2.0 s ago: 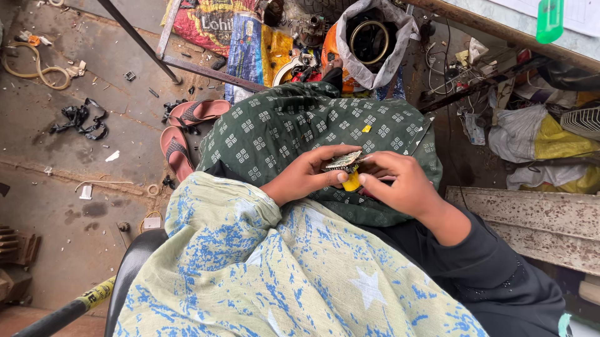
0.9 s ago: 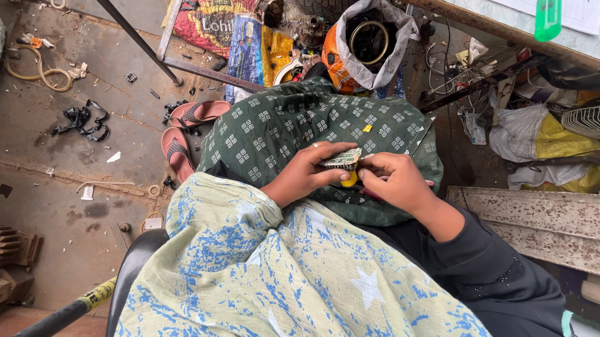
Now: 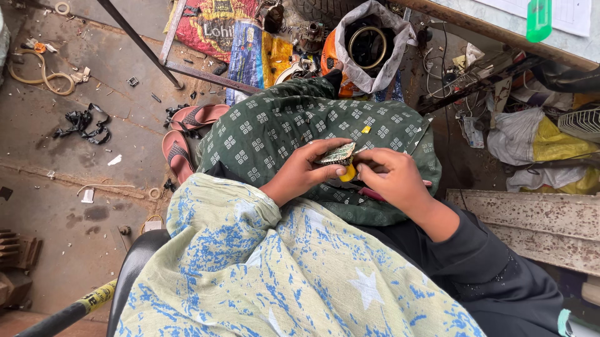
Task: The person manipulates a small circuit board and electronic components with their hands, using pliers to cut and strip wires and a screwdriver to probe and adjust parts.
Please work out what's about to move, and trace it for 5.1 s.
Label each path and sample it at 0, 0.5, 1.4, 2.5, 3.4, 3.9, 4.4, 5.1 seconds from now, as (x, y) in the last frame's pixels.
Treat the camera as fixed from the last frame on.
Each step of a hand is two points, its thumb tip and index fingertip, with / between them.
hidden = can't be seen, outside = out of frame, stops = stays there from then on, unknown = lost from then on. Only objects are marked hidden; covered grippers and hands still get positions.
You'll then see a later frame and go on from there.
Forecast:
small circuit board with yellow component: (340, 160) (343, 166) (344, 162) (343, 156) (342, 162) (308, 128) outside outside
pliers with red and pink handles: (369, 191) (369, 191) (369, 191) (369, 191) (364, 191) (360, 188) (423, 131) outside
left hand: (343, 173)/(348, 142) (344, 181)/(351, 148) (342, 173)/(350, 144) (337, 153)/(343, 139) (340, 178)/(346, 150) (315, 137)/(304, 122) outside outside
right hand: (360, 167)/(357, 157) (357, 175)/(354, 169) (364, 165)/(358, 159) (353, 173)/(351, 144) (389, 195)/(382, 172) (383, 210)/(375, 168) (408, 166)/(399, 146) (470, 19)/outside

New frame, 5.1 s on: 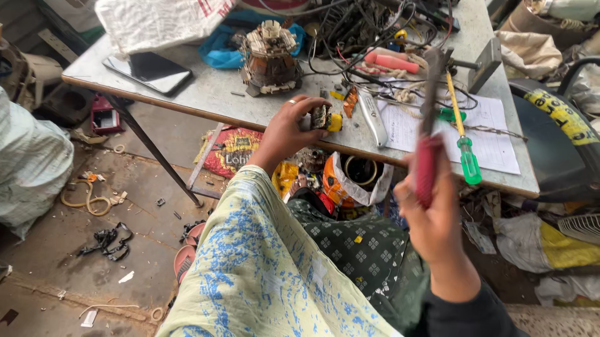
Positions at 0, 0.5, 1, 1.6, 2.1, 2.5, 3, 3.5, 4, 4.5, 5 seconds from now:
small circuit board with yellow component: (324, 120) (320, 119) (316, 115) (318, 113) (317, 110) (317, 112) (313, 120) (239, 226) (241, 242) (260, 244) (257, 239)
pliers with red and pink handles: (429, 131) (372, 128) (383, 97) (361, 116) (346, 137) (345, 137) (394, 165) (269, 253) (237, 281) (244, 280) (254, 271)
left hand: (325, 137)/(326, 105) (323, 128)/(323, 116) (319, 127)/(319, 97) (322, 126)/(313, 78) (321, 124)/(309, 76) (320, 126)/(311, 81) (315, 131)/(314, 103) (221, 206)/(241, 212) (237, 220)/(246, 220) (253, 222)/(263, 218) (248, 219)/(256, 214)
right hand: (397, 189)/(427, 141) (366, 169)/(387, 130) (370, 152)/(393, 108) (354, 150)/(370, 112) (355, 177)/(362, 126) (353, 173)/(362, 127) (376, 203)/(379, 158) (326, 253)/(305, 219) (282, 300)/(279, 252) (266, 314)/(282, 257) (282, 286)/(287, 257)

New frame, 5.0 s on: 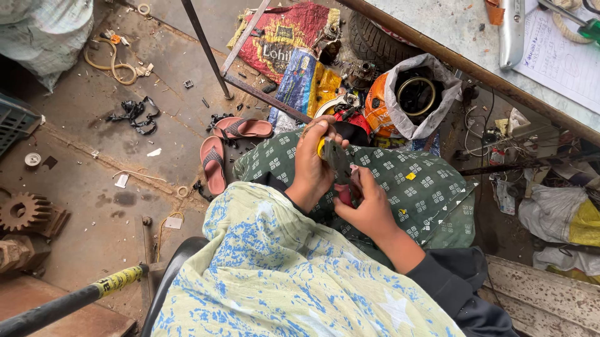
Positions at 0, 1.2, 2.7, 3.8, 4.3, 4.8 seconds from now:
small circuit board with yellow component: (325, 147) (326, 135) (326, 132) (332, 157) (322, 146) (320, 151)
pliers with red and pink handles: (344, 180) (337, 172) (334, 176) (331, 192) (336, 183) (332, 184)
left hand: (321, 122)/(330, 119) (322, 112)/(329, 110) (331, 118)/(340, 118) (339, 126)/(358, 123) (326, 117)/(345, 117) (336, 127)/(353, 127)
right hand: (338, 200)/(350, 173) (332, 213)/(336, 172) (326, 210)/(344, 180) (334, 200)/(341, 187) (339, 197)/(338, 171) (324, 207)/(339, 168)

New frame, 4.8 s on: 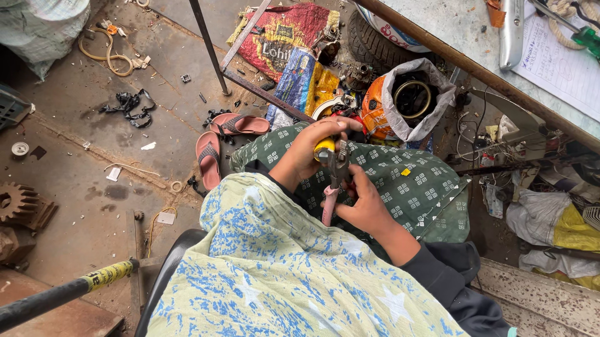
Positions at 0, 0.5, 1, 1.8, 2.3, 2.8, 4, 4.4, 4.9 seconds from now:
small circuit board with yellow component: (325, 148) (330, 155) (329, 144) (326, 141) (317, 127) (321, 127) (327, 108) (327, 117) (373, 153)
pliers with red and pink handles: (335, 182) (333, 187) (336, 179) (341, 178) (337, 170) (374, 186) (345, 200) (345, 221) (339, 220)
left hand: (343, 125)/(359, 127) (349, 138)/(363, 139) (331, 118)/(344, 115) (326, 115)/(339, 113) (300, 105)/(317, 106) (309, 101)/(319, 112) (316, 105)/(323, 105) (317, 106)/(330, 108) (357, 135)/(372, 130)
right hand: (326, 205)/(342, 167) (330, 199)/(340, 174) (341, 189)/(341, 159) (334, 196)/(342, 168) (326, 205)/(343, 160) (353, 199)/(382, 169) (348, 224)/(345, 187) (352, 243)/(333, 208) (384, 175)/(400, 152)

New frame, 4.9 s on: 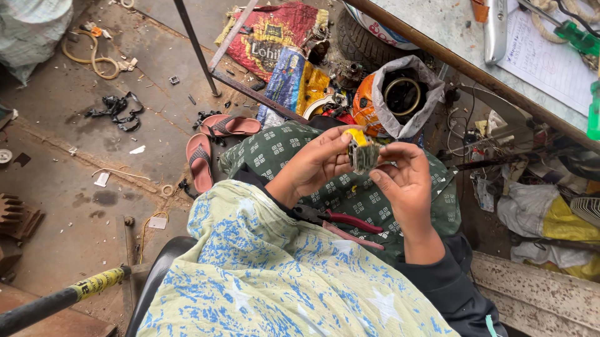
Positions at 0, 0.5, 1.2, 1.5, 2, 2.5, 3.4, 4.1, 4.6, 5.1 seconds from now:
small circuit board with yellow component: (362, 153) (348, 169) (321, 123) (317, 126) (345, 140) (397, 161) (403, 216) (378, 210) (377, 201) (373, 202)
pliers with red and pink handles: (330, 221) (330, 221) (329, 220) (340, 218) (393, 225) (445, 216) (417, 248) (423, 239) (417, 237) (403, 244)
left hand: (346, 135)/(361, 130) (359, 149)/(354, 154) (296, 106)/(314, 112) (296, 109)/(319, 113) (327, 115)/(348, 133) (384, 150)/(402, 159) (396, 209)/(401, 220) (392, 235)/(387, 224) (389, 220)/(378, 204) (379, 221)/(376, 203)
right hand: (374, 174)/(389, 151) (356, 182)/(370, 170) (336, 228)/(331, 212) (354, 214)/(348, 202) (374, 233)/(390, 215) (425, 217)/(439, 201) (413, 257)/(426, 232) (423, 250)/(440, 224) (414, 250)/(430, 230) (406, 280)/(392, 248)

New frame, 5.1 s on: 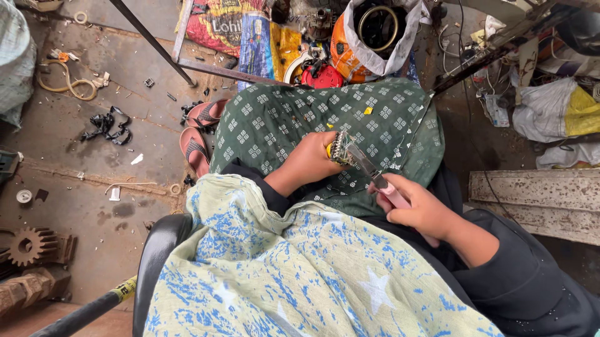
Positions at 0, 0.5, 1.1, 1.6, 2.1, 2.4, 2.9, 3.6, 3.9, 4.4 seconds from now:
small circuit board with yellow component: (338, 149) (325, 133) (326, 133) (315, 129) outside (325, 54) (339, 148) (338, 159) (338, 157) (341, 162)
pliers with red and pink handles: (380, 183) (382, 176) (378, 181) (373, 178) (377, 193) (386, 181) (392, 179) (376, 170) (374, 168) (375, 173)
left hand: (349, 166)/(343, 149) (349, 146)/(354, 123) (349, 151)/(353, 135) (337, 141)/(340, 129) outside (343, 70)/(340, 53) (358, 166)/(343, 170) (348, 172)/(332, 182) (348, 176)/(331, 183) (345, 183)/(328, 187)
right hand: (387, 217)/(369, 189) (387, 209)/(363, 173) (386, 203)/(372, 182) (386, 203)/(371, 182) (376, 204)/(366, 185) (392, 201)/(382, 181) (395, 205)/(390, 174) (380, 200)/(382, 164) (376, 203)/(375, 164) (383, 210)/(388, 151)

